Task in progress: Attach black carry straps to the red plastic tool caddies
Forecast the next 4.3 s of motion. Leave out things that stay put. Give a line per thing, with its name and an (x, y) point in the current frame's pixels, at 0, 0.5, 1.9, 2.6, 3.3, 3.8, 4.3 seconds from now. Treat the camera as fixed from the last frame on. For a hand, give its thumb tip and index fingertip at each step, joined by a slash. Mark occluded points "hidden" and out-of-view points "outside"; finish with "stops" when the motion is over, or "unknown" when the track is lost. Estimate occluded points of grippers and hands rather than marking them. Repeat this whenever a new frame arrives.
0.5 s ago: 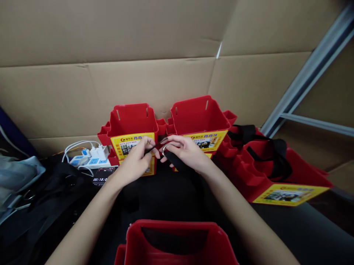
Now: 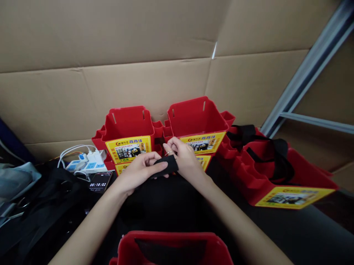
black carry strap with metal rings: (167, 165) (156, 158) (157, 154) (157, 155) (159, 155) (163, 151) (165, 157)
left hand: (170, 163)/(165, 167) (162, 157)/(157, 159) (156, 157)/(151, 154) (160, 155)/(159, 154) (151, 159)/(154, 155) (150, 156)/(153, 153) (150, 159)/(157, 154)
right hand: (164, 146)/(169, 152) (159, 149)/(160, 153) (157, 158)/(161, 149) (160, 156)/(158, 157) (164, 145)/(169, 145) (166, 148)/(168, 145) (161, 160)/(163, 151)

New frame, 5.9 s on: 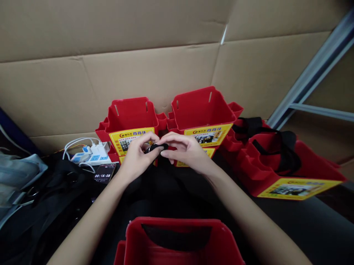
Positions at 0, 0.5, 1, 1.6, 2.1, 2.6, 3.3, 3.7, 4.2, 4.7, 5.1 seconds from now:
black carry strap with metal rings: (158, 149) (155, 149) (162, 141) (165, 141) (159, 164) (161, 156) (162, 154) (165, 154) (159, 150) (155, 149) (157, 148)
left hand: (161, 147)/(160, 147) (156, 149)/(154, 149) (158, 144)/(149, 145) (160, 148)/(155, 142) (162, 164)/(164, 157) (163, 166)/(170, 151) (156, 154)/(169, 146) (162, 154)/(178, 145) (159, 146)/(162, 139) (150, 144)/(143, 146) (149, 146)/(145, 145)
right hand: (162, 154)/(159, 144) (159, 150)/(157, 142) (160, 156)/(151, 151) (171, 137)/(173, 131) (168, 163)/(164, 164) (165, 156)/(165, 154) (160, 154)/(154, 147) (165, 154)/(166, 153) (162, 148)/(160, 137) (167, 149)/(168, 137) (167, 148)/(168, 137)

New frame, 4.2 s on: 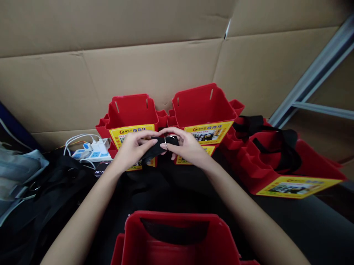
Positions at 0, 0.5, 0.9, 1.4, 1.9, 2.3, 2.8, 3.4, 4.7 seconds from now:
red plastic tool caddy: (177, 243) (177, 243) (177, 243) (177, 243) (177, 243) (177, 243) (175, 248) (175, 219) (173, 212)
black carry strap with metal rings: (159, 146) (155, 145) (157, 144) (157, 147) (159, 144) (161, 150) (147, 182) (168, 188) (165, 181)
left hand: (159, 142)/(162, 135) (150, 141)/(144, 142) (149, 142)/(145, 141) (153, 143)/(150, 143) (148, 141)/(144, 139) (123, 143)/(128, 145) (165, 232)/(160, 236) (147, 222)/(153, 215) unknown
right hand: (162, 145)/(160, 134) (167, 145)/(168, 134) (167, 145)/(168, 134) (167, 144)/(164, 141) (179, 146)/(171, 140) (204, 141)/(187, 141) (184, 228)/(182, 228) (203, 213)/(184, 224) (185, 212)/(179, 216)

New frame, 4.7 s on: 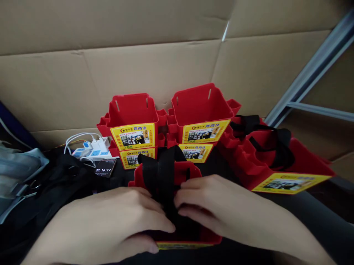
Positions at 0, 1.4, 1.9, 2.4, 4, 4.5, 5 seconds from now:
red plastic tool caddy: (173, 206) (171, 204) (224, 208) hidden (277, 118) stops
black carry strap with metal rings: (165, 177) (164, 176) (209, 175) hidden (267, 95) stops
right hand: (185, 205)/(178, 210) (198, 250)/(177, 216) unknown

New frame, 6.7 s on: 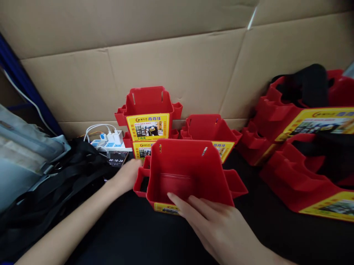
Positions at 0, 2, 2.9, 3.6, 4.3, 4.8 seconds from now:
red plastic tool caddy: (188, 177) (187, 193) (187, 193) (187, 193) (182, 194) (181, 194)
black carry strap with metal rings: hidden (198, 100) (180, 121) (185, 135) (213, 149) (210, 151)
right hand: (195, 214)/(170, 196) (283, 92)/(283, 85) (238, 129)/(226, 123) unknown

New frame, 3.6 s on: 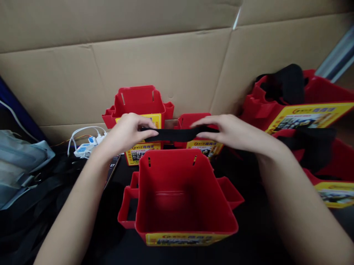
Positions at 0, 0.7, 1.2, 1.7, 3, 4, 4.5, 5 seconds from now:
red plastic tool caddy: (183, 197) (177, 197) (176, 198) (176, 198) (172, 198) (169, 197) (172, 191) (178, 189)
black carry strap with metal rings: (177, 135) (205, 148) (203, 150) (201, 150) (189, 163) (165, 167) (137, 153) (113, 121)
left hand: (160, 133)/(158, 134) (175, 161)/(168, 164) (175, 161)/(172, 164) (174, 161)/(169, 164) (187, 161)/(180, 162) (137, 171)/(128, 180) (79, 152)/(77, 154) unknown

